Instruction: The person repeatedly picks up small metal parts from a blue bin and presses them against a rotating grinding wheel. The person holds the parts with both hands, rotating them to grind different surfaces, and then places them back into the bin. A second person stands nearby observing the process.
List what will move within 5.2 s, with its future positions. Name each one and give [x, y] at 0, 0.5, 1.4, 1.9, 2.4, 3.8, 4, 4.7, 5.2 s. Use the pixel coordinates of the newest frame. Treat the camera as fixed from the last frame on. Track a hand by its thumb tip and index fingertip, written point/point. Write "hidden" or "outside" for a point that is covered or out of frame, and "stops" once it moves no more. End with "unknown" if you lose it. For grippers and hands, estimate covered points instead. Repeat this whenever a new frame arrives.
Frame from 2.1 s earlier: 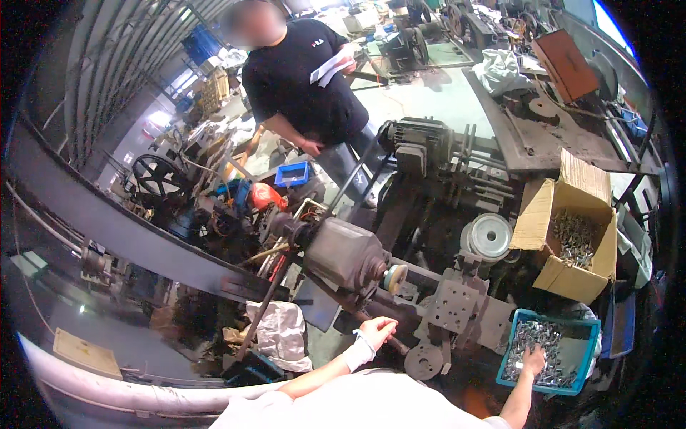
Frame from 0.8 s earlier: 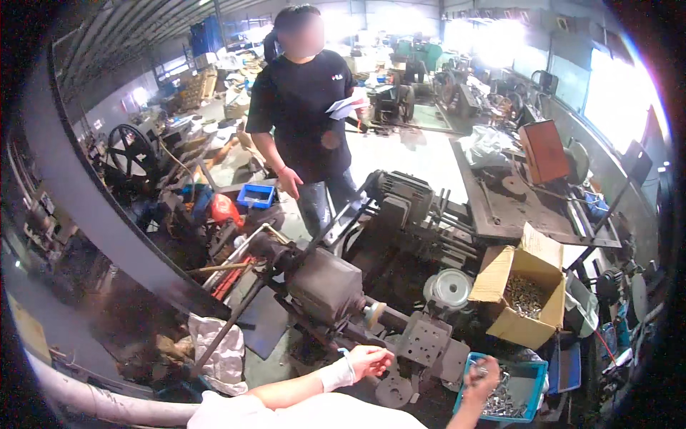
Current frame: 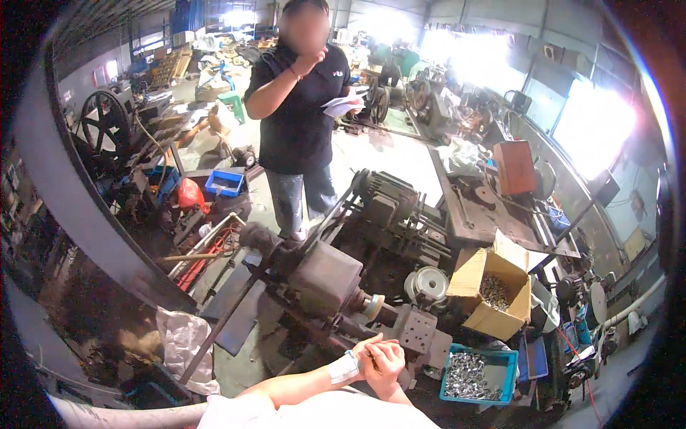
handful of small metal parts: [379, 358] [362, 364] [352, 372] [358, 367] [359, 391] [357, 344] [356, 340] hidden hidden
small silver metal part: hidden [381, 353] [376, 364] hidden hidden [370, 342] [369, 336] [370, 325] [371, 323]
left hand: [381, 335]/[394, 343] [369, 351]/[376, 354] [357, 349]/[363, 362] [356, 362]/[363, 362] [366, 370]/[376, 376] [371, 347]/[372, 344] [370, 341]/[370, 339] [368, 329]/[367, 331] [369, 327]/[365, 330]
right hand: [366, 354]/[371, 348] [386, 343]/[391, 339] [380, 363]/[377, 359] [393, 376]/[370, 366] [484, 426]/[489, 415] [376, 344]/[377, 342] [375, 337]/[374, 337] [374, 323]/[375, 322] [373, 322]/[374, 320]

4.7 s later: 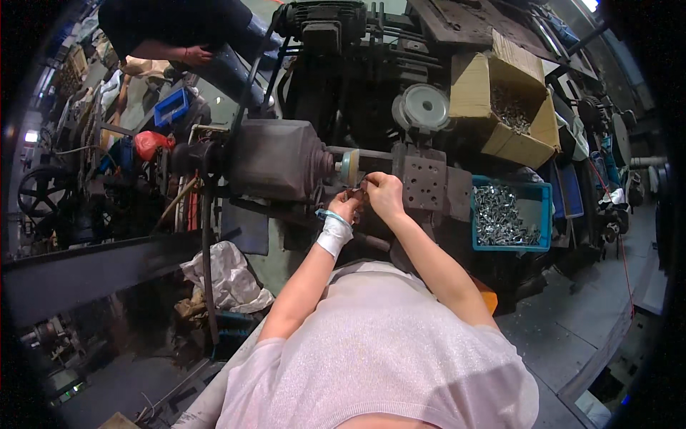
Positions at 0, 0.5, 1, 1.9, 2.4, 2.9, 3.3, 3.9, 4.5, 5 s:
small silver metal part: hidden hidden hidden hidden hidden [354, 207] [358, 197] [359, 187] [363, 194] [360, 196]
left hand: [359, 194]/[360, 195] [360, 190]/[357, 195] [352, 194]/[357, 201] [356, 190]/[358, 195] [360, 201]/[362, 200] [364, 215]/[362, 206] [360, 201]/[360, 200] [358, 190]/[358, 191] [357, 197]/[363, 203] [359, 201]/[359, 203]
right hand: [366, 182]/[367, 178] [364, 181]/[365, 178] [368, 189]/[366, 184] [365, 181]/[364, 178] [375, 184]/[372, 183] [363, 201]/[363, 200] [366, 190]/[367, 192] [364, 179]/[366, 178] [372, 190]/[372, 188] [368, 191]/[367, 191]

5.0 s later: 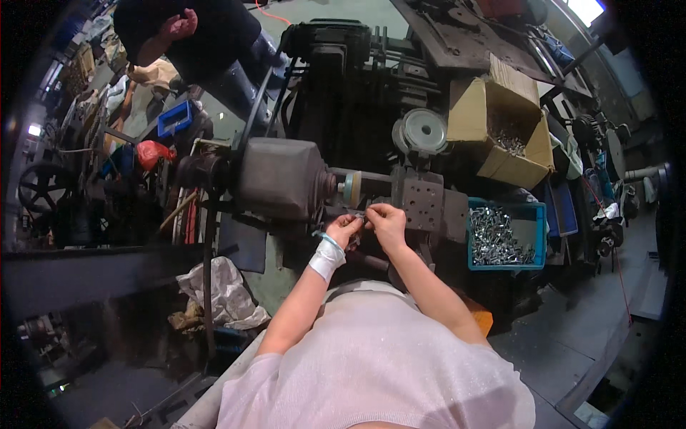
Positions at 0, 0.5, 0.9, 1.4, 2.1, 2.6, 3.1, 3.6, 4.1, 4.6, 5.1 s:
small silver metal part: hidden hidden hidden [356, 222] [367, 233] [363, 223] [358, 212] [358, 206] [358, 209] [359, 213] [357, 208]
left hand: [359, 219]/[360, 221] [358, 210]/[359, 214] [359, 210]/[359, 214] [340, 213]/[359, 221] [361, 228]/[365, 232] [357, 223]/[357, 224] [359, 216]/[359, 218] [356, 209]/[358, 213] [359, 212]/[358, 213] [358, 217]/[358, 220] [357, 210]/[357, 214]
right hand: [368, 210]/[367, 210] [365, 201]/[364, 199] [364, 201]/[365, 198] [364, 226]/[363, 222] [369, 228]/[367, 227] [368, 223]/[365, 223] [366, 209]/[364, 210] [365, 200]/[365, 199] [367, 202]/[366, 201] [367, 209]/[365, 207] [364, 201]/[365, 198]

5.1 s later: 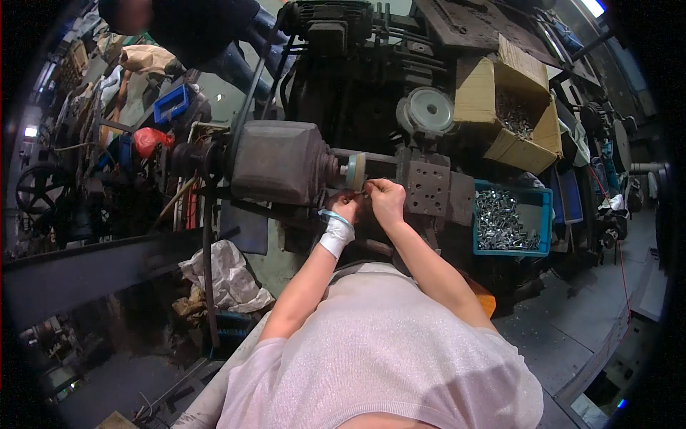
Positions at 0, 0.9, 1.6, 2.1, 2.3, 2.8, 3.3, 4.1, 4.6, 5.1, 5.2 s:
small silver metal part: hidden [355, 218] [362, 204] [361, 191] [361, 190] [362, 192] [364, 197] [363, 190] hidden hidden hidden
left hand: [360, 194]/[360, 198] [339, 198]/[362, 207] [363, 212]/[362, 212] [361, 196]/[361, 200] [362, 194]/[361, 199] [362, 197]/[361, 199] [363, 202]/[361, 204] [362, 194]/[362, 197] [345, 201]/[361, 203] stops
right hand: [368, 185]/[368, 182] [360, 225]/[357, 213] [370, 203]/[370, 199] [369, 187]/[370, 185] [368, 186]/[370, 184] [369, 189]/[370, 187] [371, 194]/[371, 192] [368, 185]/[368, 183] [378, 201]/[378, 205] [355, 238]/[356, 227] [357, 234]/[357, 226]

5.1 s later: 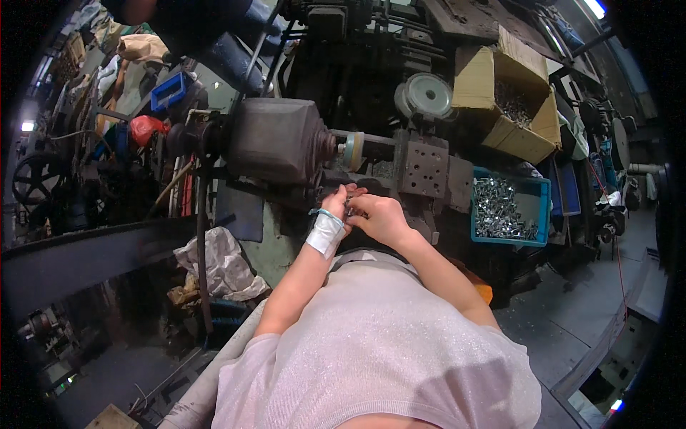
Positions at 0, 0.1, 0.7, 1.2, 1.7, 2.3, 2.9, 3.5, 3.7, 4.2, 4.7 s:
small silver metal part: hidden hidden [361, 187] [360, 173] [360, 171] [365, 181] [361, 174] hidden hidden hidden hidden
few shiny metal parts: hidden hidden hidden hidden hidden hidden hidden [389, 190] [421, 188] [542, 123] hidden
left hand: [341, 184]/[357, 187] [345, 185]/[360, 188] [365, 190]/[367, 193] [363, 176]/[365, 177] [362, 175]/[360, 174] [362, 179]/[362, 185] [359, 174]/[358, 174] [351, 187]/[357, 189] [341, 189]/[349, 189] [341, 205]/[351, 199] [355, 199]/[362, 193]
right hand: [354, 218]/[355, 207] [356, 213]/[356, 206] [371, 180]/[369, 185] [369, 168]/[369, 168] [366, 166]/[367, 165] [374, 174]/[370, 174] [368, 167]/[368, 165] [393, 172]/[386, 175] [429, 170]/[422, 172] [550, 115]/[542, 121] [367, 223]/[367, 208]

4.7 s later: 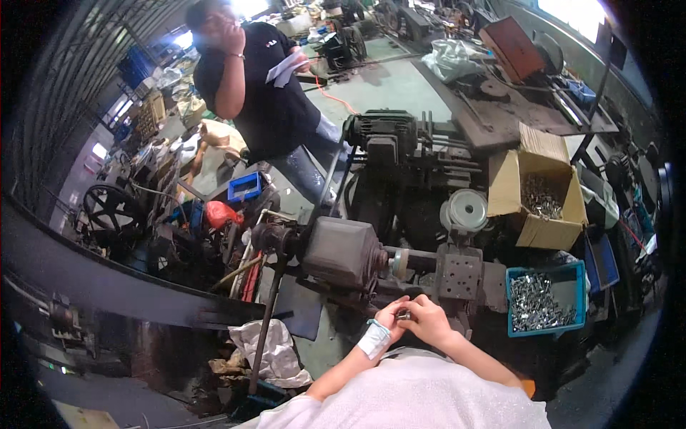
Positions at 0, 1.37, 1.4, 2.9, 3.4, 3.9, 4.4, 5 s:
handful of small metal parts: [401, 316] hidden hidden [397, 303] [396, 302] [396, 301] [395, 300] [395, 307]
small silver metal part: hidden [407, 302] [407, 302] [407, 286] [407, 283] [408, 281] [418, 285] hidden
left hand: [400, 303]/[406, 298] [409, 310]/[411, 309] [408, 307]/[410, 306] [400, 285]/[403, 292] [404, 288]/[406, 287] [406, 283]/[406, 284] [388, 285]/[400, 287] [384, 289]/[401, 288]
right hand: [406, 320]/[407, 309] [413, 297]/[412, 295] [413, 295]/[412, 293] [416, 281]/[415, 278] [413, 279]/[413, 278] [414, 275]/[415, 273] [422, 277]/[420, 277] [404, 301]/[404, 295]

